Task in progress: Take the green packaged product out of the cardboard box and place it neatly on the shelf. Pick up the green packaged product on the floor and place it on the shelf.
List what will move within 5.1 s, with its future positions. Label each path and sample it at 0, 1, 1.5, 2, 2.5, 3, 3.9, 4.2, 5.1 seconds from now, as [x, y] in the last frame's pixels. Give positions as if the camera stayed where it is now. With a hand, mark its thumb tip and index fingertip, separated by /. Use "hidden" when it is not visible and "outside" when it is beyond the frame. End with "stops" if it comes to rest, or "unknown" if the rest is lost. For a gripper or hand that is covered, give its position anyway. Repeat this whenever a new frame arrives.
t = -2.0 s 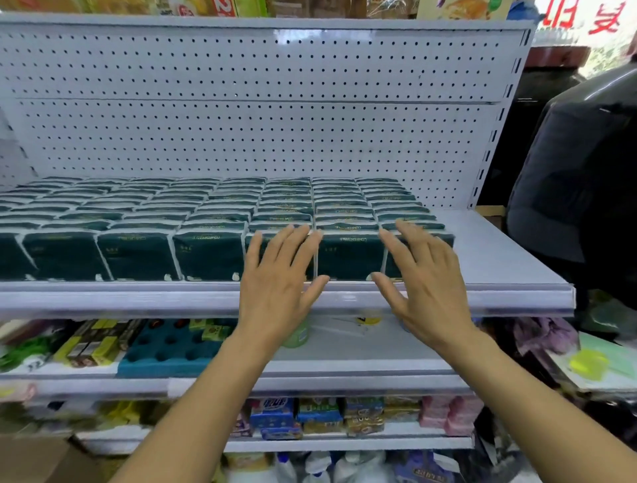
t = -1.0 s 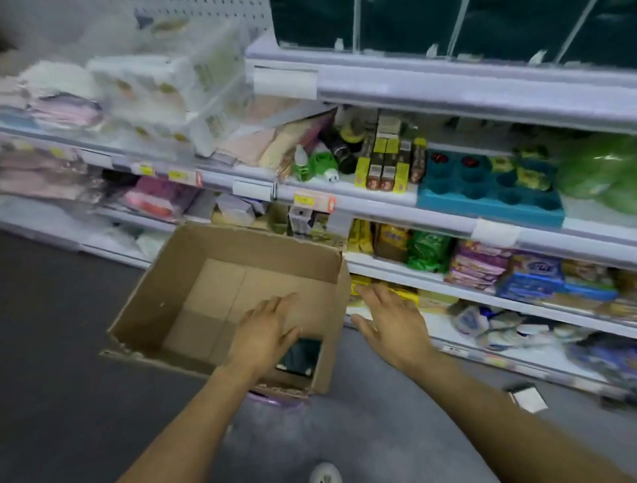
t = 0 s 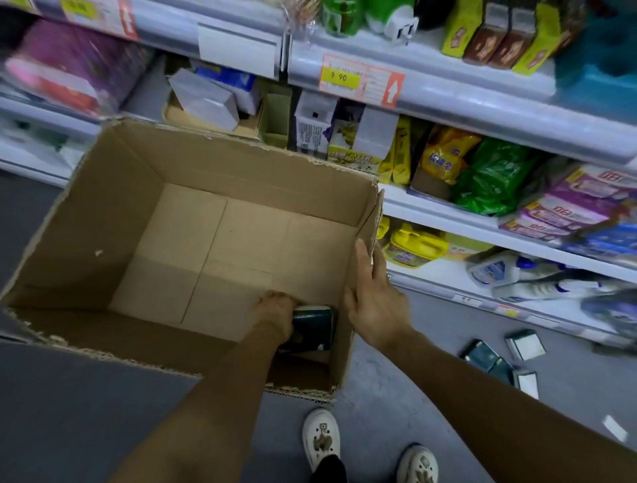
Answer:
green tissue pack: [309, 329] outside hidden hidden hidden hidden hidden hidden hidden
left hand: [299, 337]/[303, 298] outside unknown
right hand: [346, 285]/[362, 239] outside unknown

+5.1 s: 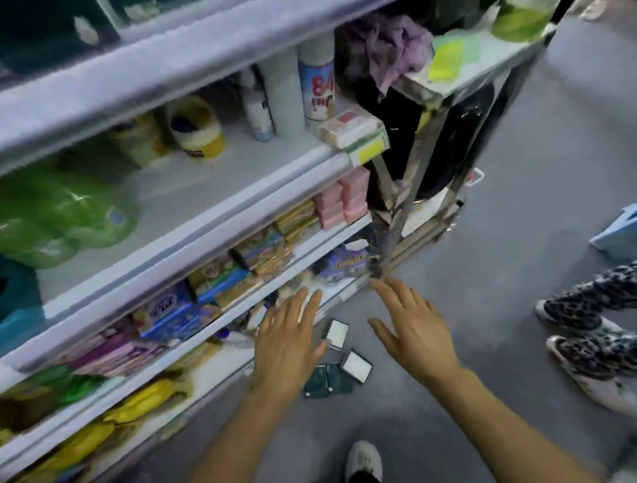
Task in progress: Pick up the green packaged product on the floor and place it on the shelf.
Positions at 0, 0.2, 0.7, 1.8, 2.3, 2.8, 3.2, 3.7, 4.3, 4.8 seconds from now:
green tissue pack: [316, 381] [316, 381] [316, 381] [318, 391] [308, 378] [267, 372] [167, 389] outside [51, 88] [54, 79]
green tissue pack: [356, 367] [356, 367] [356, 367] [355, 381] [335, 377] [322, 354] [282, 331] [158, 137] outside outside
left hand: [328, 353]/[315, 300] [319, 365]/[306, 325] [308, 395]/[298, 372] [318, 395]/[308, 381] [316, 377]/[303, 370] [278, 353]/[264, 346] [183, 349]/[161, 324] outside [47, 40]/outside [45, 32]/outside
right hand: [369, 323]/[374, 282] [369, 351]/[373, 320] [353, 386]/[356, 362] [348, 380]/[354, 369] [337, 364]/[328, 372] [316, 357]/[314, 345] [258, 332]/[270, 298] [137, 140]/[115, 87] outside outside

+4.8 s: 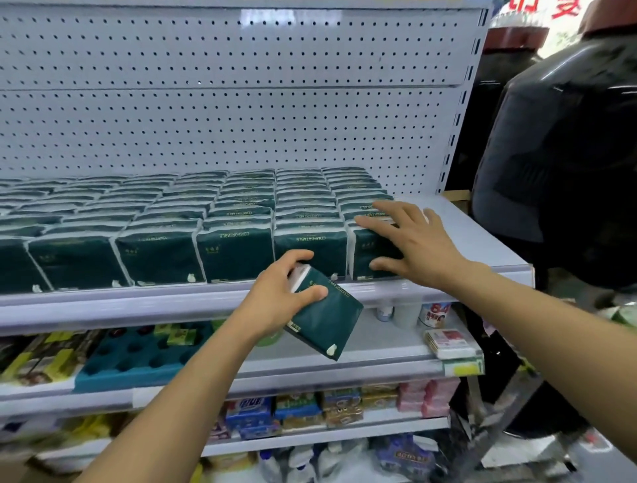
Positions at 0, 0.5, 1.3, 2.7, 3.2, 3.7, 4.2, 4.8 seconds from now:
green tissue pack: [323, 312] [323, 310] [282, 306] [231, 257] stops
left hand: [326, 287]/[314, 252] [326, 287]/[316, 253] [261, 276]/[260, 257] [206, 262]/[215, 226] [211, 270]/[215, 224] [199, 267]/[199, 218] [254, 419]/[258, 361] outside
right hand: [372, 261]/[360, 215] [363, 265]/[359, 216] [271, 302]/[272, 271] [247, 278]/[239, 221] [244, 271]/[240, 214] [231, 269]/[242, 216] [308, 421]/[327, 373] outside

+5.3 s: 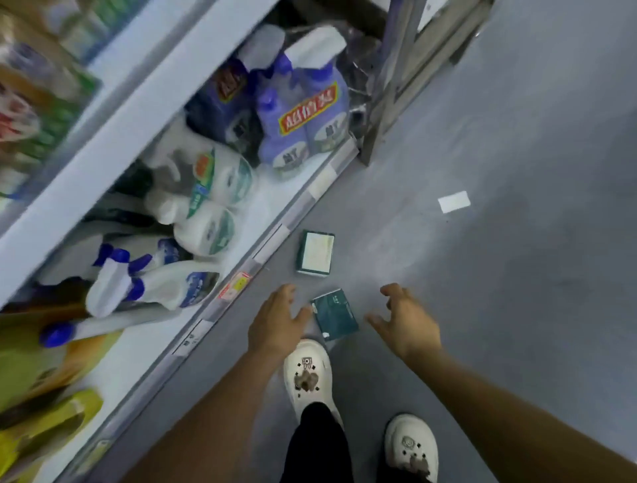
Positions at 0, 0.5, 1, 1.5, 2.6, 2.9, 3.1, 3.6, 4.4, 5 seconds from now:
green tissue pack: [334, 314] [329, 313] [332, 317] [379, 311] hidden hidden hidden hidden hidden hidden
green tissue pack: [316, 253] [316, 253] [326, 259] [326, 278] hidden hidden hidden hidden hidden hidden
left hand: [308, 307]/[294, 287] [315, 260]/[292, 255] [315, 270]/[314, 271] [315, 287]/[300, 272] unknown
right hand: [365, 311]/[381, 287] [331, 315]/[352, 300] [339, 319]/[349, 310] [377, 306]/[390, 302] unknown

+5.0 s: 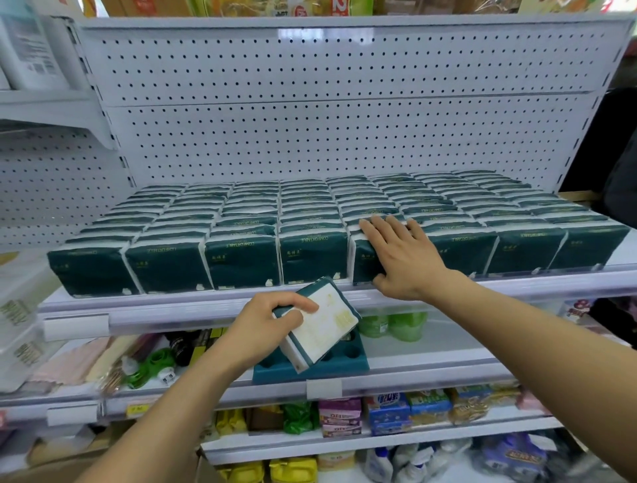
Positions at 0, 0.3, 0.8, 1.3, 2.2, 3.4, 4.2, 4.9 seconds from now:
green tissue pack: [318, 324] [312, 310] [314, 292] [323, 308] [310, 259] stops
left hand: [298, 308]/[319, 309] [287, 297]/[311, 290] [279, 268]/[293, 296] [300, 298]/[290, 295] [293, 277]/[291, 225] [315, 277]/[307, 220] [392, 273]/[378, 216] [526, 250]/[513, 203]
right hand: [374, 273]/[365, 217] [363, 294]/[332, 230] [323, 301]/[323, 289] [326, 310]/[331, 288] [332, 277]/[328, 221] [347, 267]/[358, 202] [437, 266]/[446, 220] [614, 198]/[586, 211]

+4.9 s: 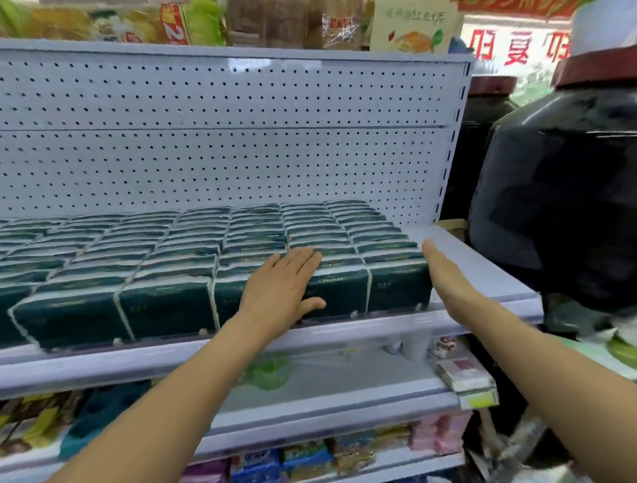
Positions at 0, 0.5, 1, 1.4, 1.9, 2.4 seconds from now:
left hand: [330, 293]/[322, 241] [360, 303]/[332, 239] [357, 246]/[323, 228] [347, 230]/[316, 218] [338, 217]/[311, 209] [332, 209]/[306, 203]
right hand: [426, 235]/[419, 245] [421, 211]/[392, 243] [414, 206]/[391, 224] [400, 196]/[384, 217] [390, 188]/[381, 206] [376, 182]/[372, 200]

